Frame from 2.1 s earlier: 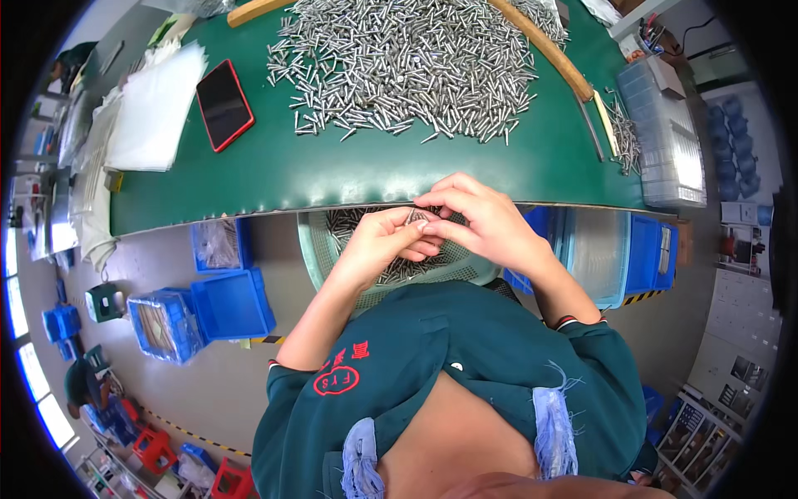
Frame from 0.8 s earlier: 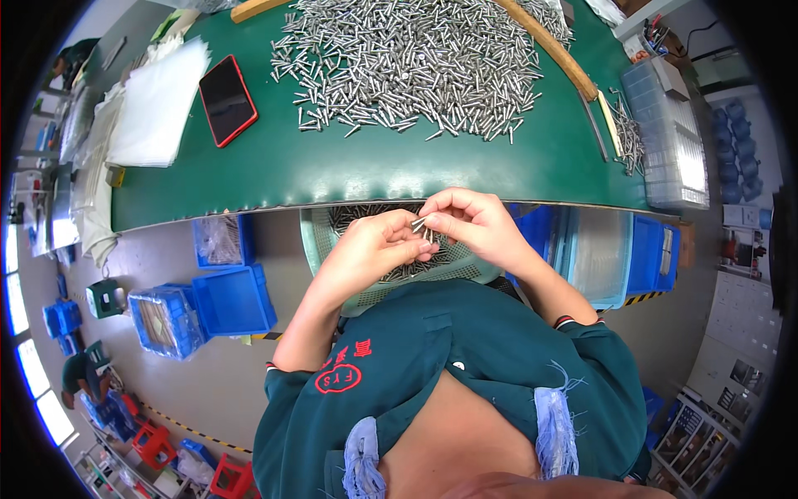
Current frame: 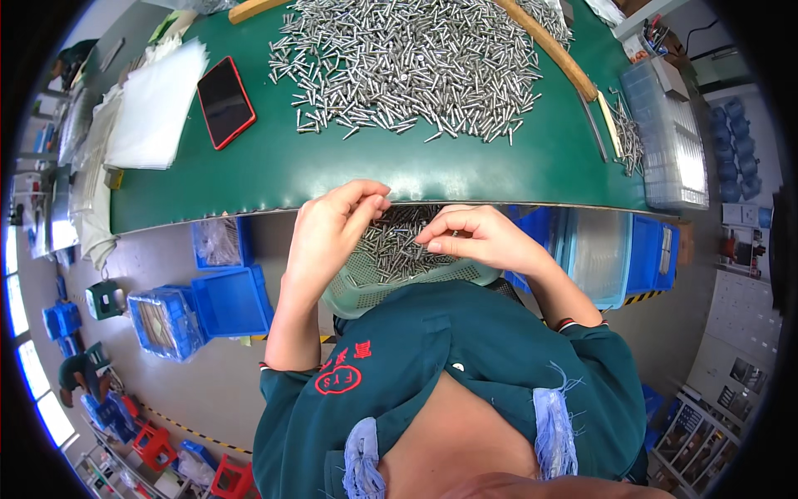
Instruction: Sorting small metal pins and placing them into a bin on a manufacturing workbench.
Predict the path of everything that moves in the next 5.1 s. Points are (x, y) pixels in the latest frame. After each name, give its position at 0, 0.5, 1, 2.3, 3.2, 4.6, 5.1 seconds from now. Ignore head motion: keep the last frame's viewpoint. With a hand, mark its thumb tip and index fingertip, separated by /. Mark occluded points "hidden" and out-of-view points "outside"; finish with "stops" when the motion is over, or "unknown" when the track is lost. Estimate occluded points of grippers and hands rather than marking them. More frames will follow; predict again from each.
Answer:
bunch of small metal pins: hidden hidden (408, 167) (412, 169) (427, 188) (419, 224) (408, 232)
left hand: (374, 200)/(378, 195) (403, 139)/(400, 122) (397, 177)/(398, 159) (397, 184)/(391, 169) (404, 215)/(417, 215) (426, 229)/(436, 225) (422, 233)/(429, 227)
right hand: (431, 249)/(420, 242) (440, 150)/(441, 140) (418, 174)/(415, 155) (419, 180)/(424, 161) (431, 195)/(429, 179) (438, 217)/(428, 209) (422, 233)/(414, 217)

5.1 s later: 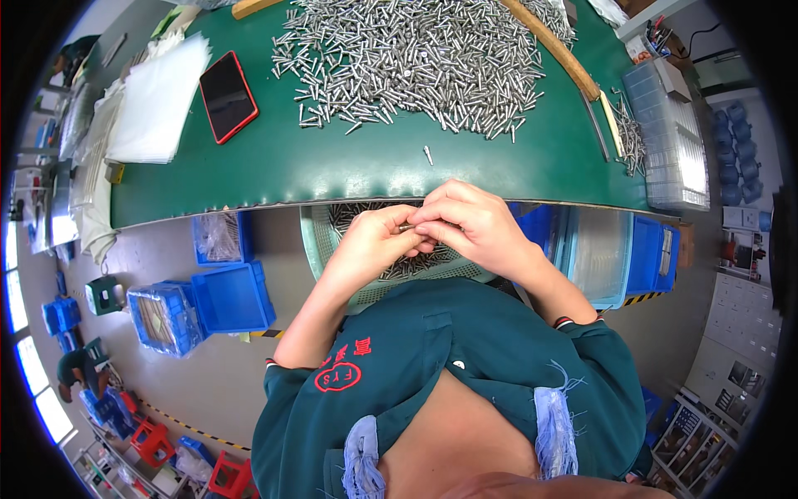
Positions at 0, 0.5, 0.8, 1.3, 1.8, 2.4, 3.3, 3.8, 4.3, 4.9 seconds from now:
bunch of small metal pins: (410, 228) (439, 218) hidden hidden hidden hidden hidden hidden hidden hidden
bunch of small metal pins: hidden hidden hidden hidden (388, 137) (399, 146) (429, 163) (432, 163) (431, 158) (425, 159)
single metal pin: (428, 155) (428, 155) (428, 155) (419, 151) (412, 148) hidden hidden hidden hidden hidden
left hand: (424, 229)/(431, 223) (392, 213)/(407, 205) (377, 194)/(389, 183) (380, 119)/(383, 98) (386, 151)/(375, 125) (386, 163)/(393, 144) (414, 181)/(424, 163) (378, 162)/(375, 156) (208, 258)/(205, 256) (391, 161)/(400, 150)
right hand: (425, 229)/(417, 213) (444, 199)/(427, 205) (431, 216)/(419, 217) (438, 162)/(427, 149) (411, 161)/(405, 127) (426, 168)/(424, 152) (444, 172)/(441, 157) (434, 172)/(435, 159) (430, 164)/(428, 150) (428, 169)/(428, 150)

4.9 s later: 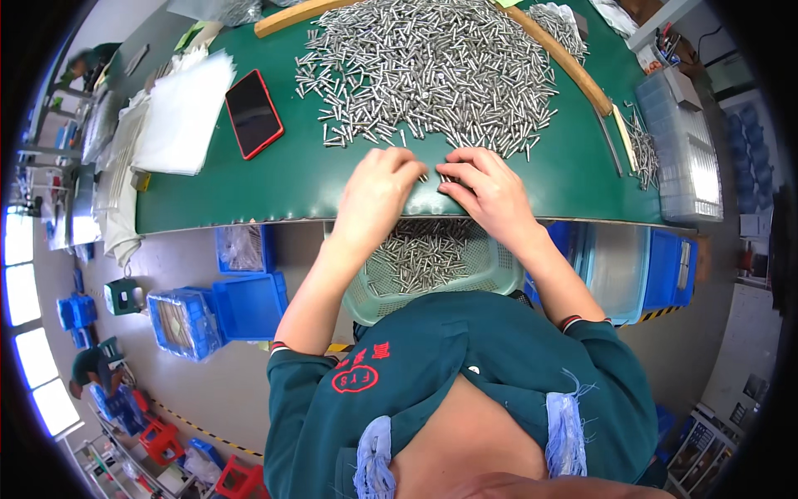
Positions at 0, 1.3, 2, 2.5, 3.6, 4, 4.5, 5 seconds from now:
bunch of small metal pins: (443, 178) (438, 186) (437, 184) (451, 186) (442, 188) (443, 189) (447, 198) (446, 229)
left hand: (411, 180)/(418, 169) (412, 197)/(414, 177) (431, 200)/(424, 179) (449, 193)/(452, 178) (422, 200)/(421, 185) (424, 202)/(420, 190) (436, 229)/(454, 230) (453, 227)/(468, 231)
right hand: (446, 187)/(445, 169) (449, 208)/(443, 168) (452, 181)/(447, 168) (617, 129)/(617, 123) (455, 201)/(451, 177) (451, 199)/(448, 176) (450, 206)/(445, 191) (458, 244)/(447, 221)

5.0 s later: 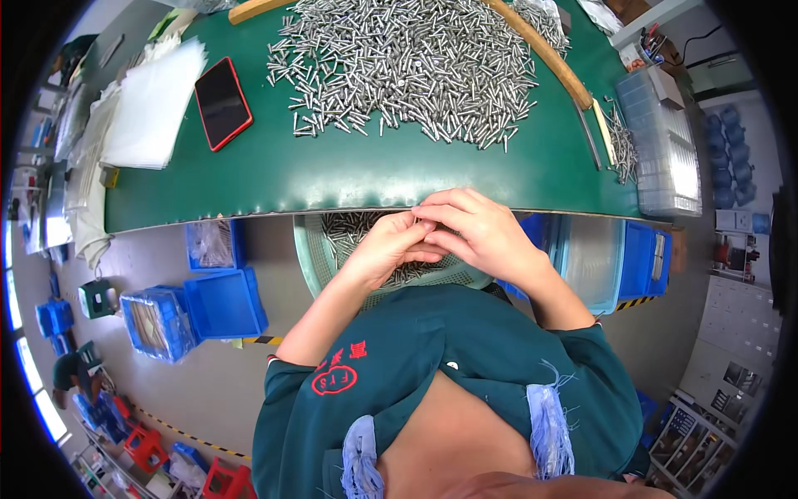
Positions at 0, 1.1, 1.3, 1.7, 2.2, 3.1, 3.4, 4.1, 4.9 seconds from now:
bunch of small metal pins: (420, 221) (418, 238) (418, 237) (409, 236) (438, 226) (395, 240) (399, 242) (415, 237) hidden
left hand: (427, 218)/(442, 223) (427, 243)/(435, 250) (429, 243)/(434, 249) (426, 241)/(429, 241) (394, 226)/(408, 220) (411, 243)/(420, 236) (410, 246)/(409, 236) (402, 234)/(402, 215) (393, 231)/(412, 226)
right hand: (433, 237)/(422, 212) (432, 230)/(412, 221) (433, 231)/(414, 224) (427, 234)/(420, 223) (443, 209)/(423, 212) (413, 242)/(405, 227) (415, 243)/(413, 231) (422, 233)/(412, 237) (434, 221)/(421, 219)

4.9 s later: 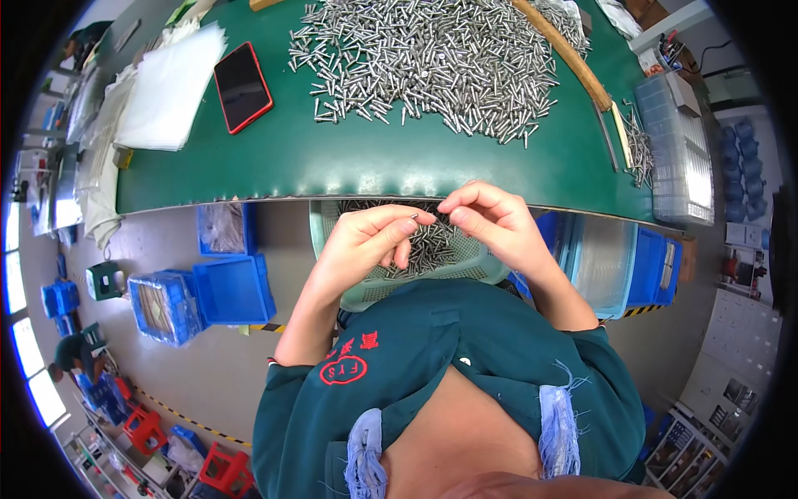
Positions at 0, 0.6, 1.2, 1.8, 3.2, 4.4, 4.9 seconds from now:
left hand: (411, 220)/(429, 217) (414, 212)/(435, 231) (399, 220)/(421, 220) (395, 165)/(405, 144) (425, 138)/(435, 122) (423, 158)/(442, 141) (422, 177)/(424, 168)
right hand: (453, 212)/(439, 209) (432, 218)/(423, 210) (543, 57)/(533, 60) (515, 122)/(509, 110) (450, 177)/(451, 165) (451, 179)/(455, 164) (457, 176)/(452, 145)

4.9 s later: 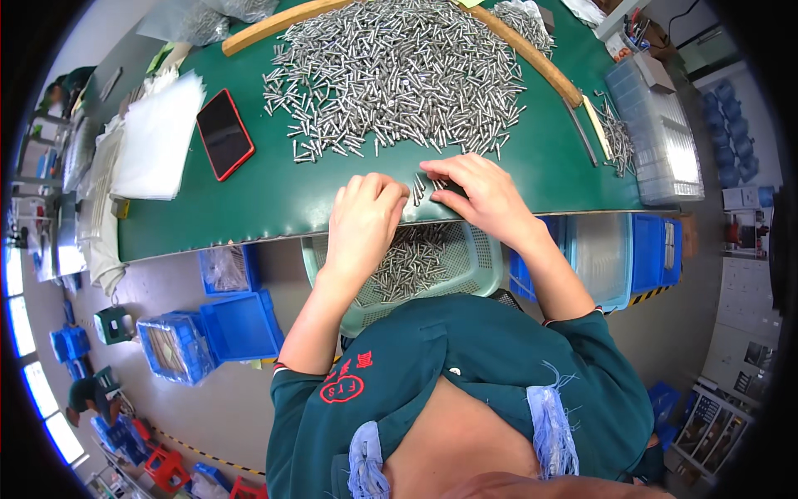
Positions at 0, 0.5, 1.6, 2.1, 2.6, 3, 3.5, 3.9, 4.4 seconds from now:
bunch of small metal pins: (428, 187) (424, 197) (433, 230) (427, 242) (424, 241) (430, 252) (428, 254) hidden hidden
left hand: (403, 203)/(403, 194) (409, 210)/(402, 198) (428, 231)/(446, 235) (431, 243)/(443, 237) (430, 244)/(441, 248) (425, 259)/(432, 251) (375, 231)/(391, 222) (370, 184)/(375, 166) (385, 164)/(388, 134)
right hand: (437, 197)/(427, 168) (432, 212)/(424, 187) (438, 243)/(423, 221) (449, 246)/(424, 213) (443, 247)/(420, 220) (431, 240)/(424, 236) (429, 239)/(413, 244) (433, 210)/(425, 195) (417, 164)/(407, 137)

